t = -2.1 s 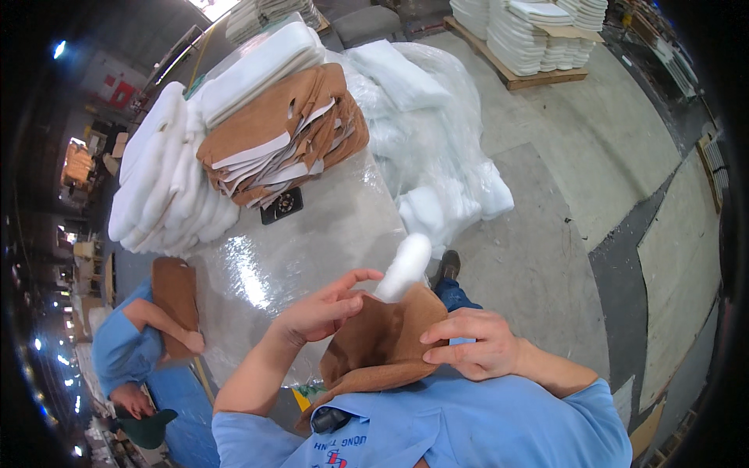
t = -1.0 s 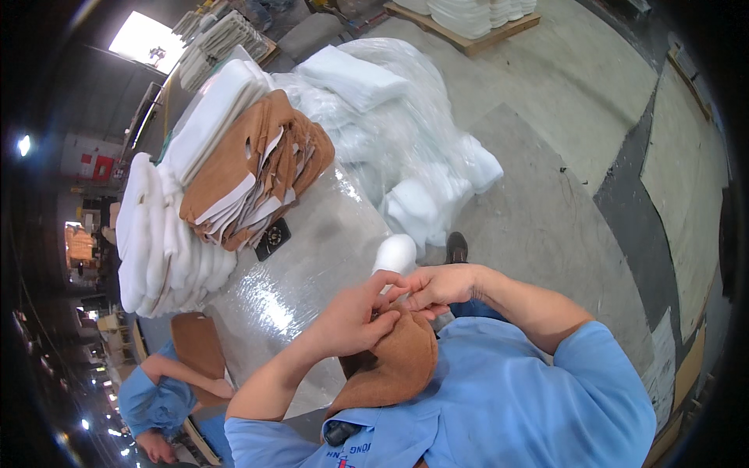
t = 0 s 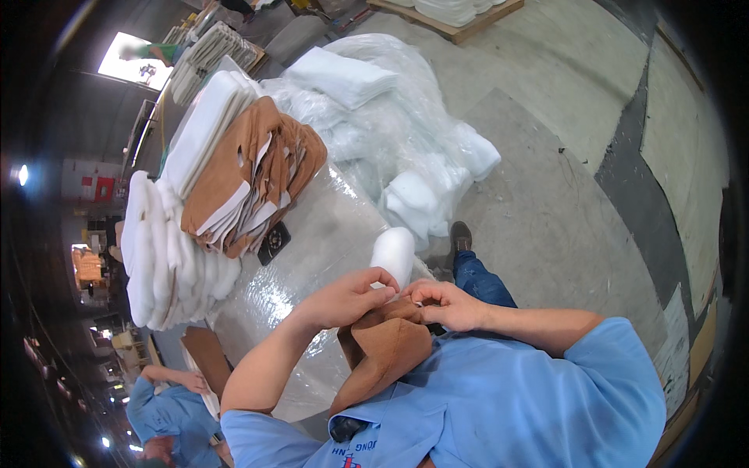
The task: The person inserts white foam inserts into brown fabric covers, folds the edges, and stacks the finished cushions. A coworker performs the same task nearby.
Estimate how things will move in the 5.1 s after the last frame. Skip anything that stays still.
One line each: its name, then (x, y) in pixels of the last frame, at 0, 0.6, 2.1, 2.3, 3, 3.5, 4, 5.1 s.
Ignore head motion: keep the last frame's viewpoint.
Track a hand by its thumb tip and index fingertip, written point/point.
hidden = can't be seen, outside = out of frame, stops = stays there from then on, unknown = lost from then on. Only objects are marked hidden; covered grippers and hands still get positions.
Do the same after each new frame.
brown fabric cover: (384, 355) (379, 353) (365, 329) (371, 309) (384, 299) (416, 306) (429, 311) (432, 323)
white foam insert: (391, 257) (391, 257) (391, 247) (395, 234) (406, 246) (428, 243) (437, 240) (438, 243)
left hand: (393, 300)/(396, 293) (399, 299)/(393, 305) (399, 267)/(389, 262) (399, 253)/(393, 252) (405, 243)/(409, 258) (428, 235)/(426, 250) (435, 232)/(429, 252) (398, 280)/(397, 287)
right hand: (412, 315)/(411, 312) (417, 316)/(412, 313) (404, 276)/(401, 270) (402, 249)/(400, 247) (413, 246)/(414, 252) (441, 233)/(426, 248) (440, 234)/(427, 246) (444, 238)/(434, 259)

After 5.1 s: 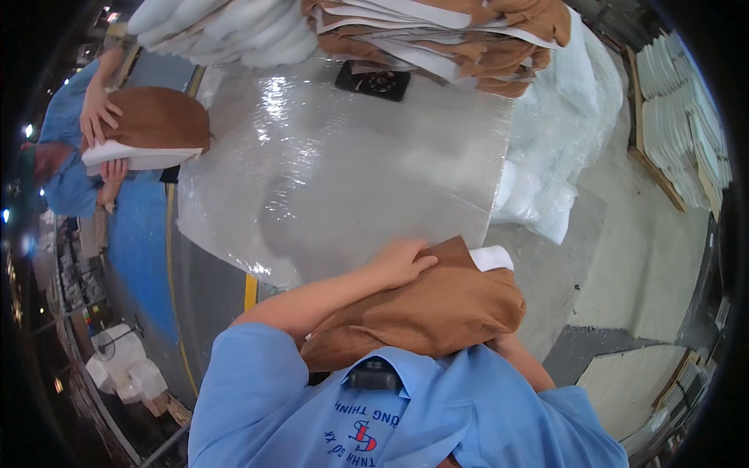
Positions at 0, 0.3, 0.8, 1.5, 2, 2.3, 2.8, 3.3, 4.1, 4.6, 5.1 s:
brown fabric cover: (419, 310) (417, 304) (420, 290) (411, 271) (475, 212) (427, 254) (425, 249) (438, 259) (481, 293) (485, 282) (484, 281)
white foam insert: (489, 260) (490, 255) (500, 244) (313, 246) (484, 94) (504, 178) (494, 187) (490, 200) (504, 221) stops
left hand: (440, 255)/(428, 253) (425, 246)/(412, 245) (350, 243)/(347, 237) (384, 281)/(382, 264) (471, 167)/(451, 158) (438, 230)/(442, 234) (440, 202)/(445, 215) (443, 213)/(443, 222) (483, 214)/(480, 223) (494, 204)/(490, 213) (506, 202)/(502, 208)
right hand: (497, 263)/(473, 265) (498, 253)/(473, 258) (518, 237)/(495, 243) (369, 246)/(377, 244) (465, 193)/(445, 179) (456, 244)/(451, 226) (502, 220)/(489, 217) (510, 222)/(494, 225) (502, 241)/(485, 250) (493, 245)/(477, 253) (487, 249)/(473, 254)

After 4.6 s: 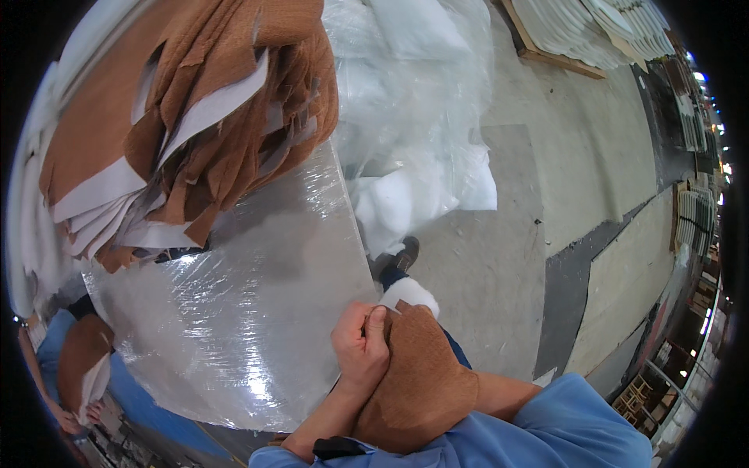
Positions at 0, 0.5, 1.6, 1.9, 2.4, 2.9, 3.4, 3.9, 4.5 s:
brown fabric cover: (412, 384) (412, 382) (416, 401) (416, 398) (422, 388) (419, 388) (421, 386) (403, 386) (389, 385)
white foam insert: (410, 296) (416, 293) (436, 317) (433, 314) (432, 305) (432, 302) hidden hidden hidden
left hand: (378, 308)/(380, 316) (394, 292)/(393, 299) (431, 323)/(423, 325) (429, 320)/(420, 319) (431, 305)/(415, 315) (430, 299)/(411, 309) (427, 291)/(412, 303) (424, 306)/(405, 307) (416, 298)/(405, 295)
right hand: (411, 320)/(399, 333) (406, 326)/(395, 335) (457, 324)/(453, 321) (453, 325)/(449, 317) (443, 301)/(446, 305) (438, 299)/(437, 303) (418, 302)/(422, 307) (417, 304)/(413, 309) (409, 301)/(397, 305)

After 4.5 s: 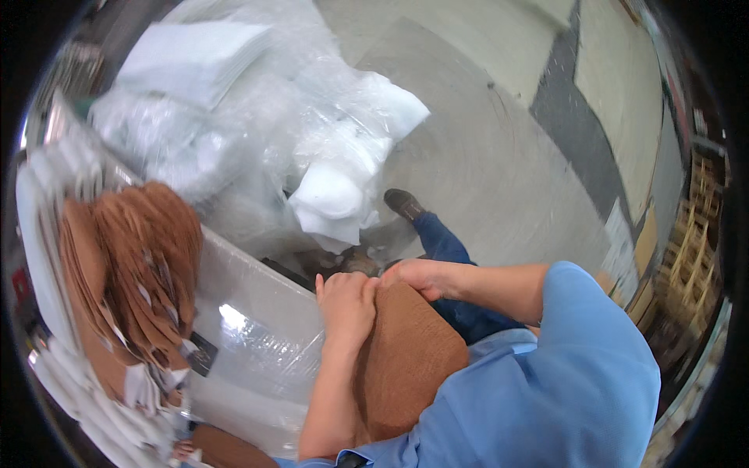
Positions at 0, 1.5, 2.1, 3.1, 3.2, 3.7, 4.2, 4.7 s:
brown fabric cover: (404, 360) (388, 364) (383, 385) (389, 351) (378, 356) (280, 402) (370, 378) (372, 389)
white foam insert: hidden hidden hidden (329, 392) (308, 395) (152, 357) (366, 299) (383, 310)
left hand: (371, 276)/(365, 277) (313, 306)/(310, 268) (358, 404)/(349, 376) (386, 384)/(384, 373) (372, 384)/(369, 373) (281, 401)/(277, 388) (343, 371)/(341, 361) (408, 306)/(401, 301)
right hand: (378, 276)/(374, 285) (361, 265)/(345, 295) (374, 296)/(359, 285) (378, 299)/(392, 277) (376, 303)/(387, 284) (362, 408)/(340, 383) (394, 372)/(381, 357) (394, 351)/(390, 336)

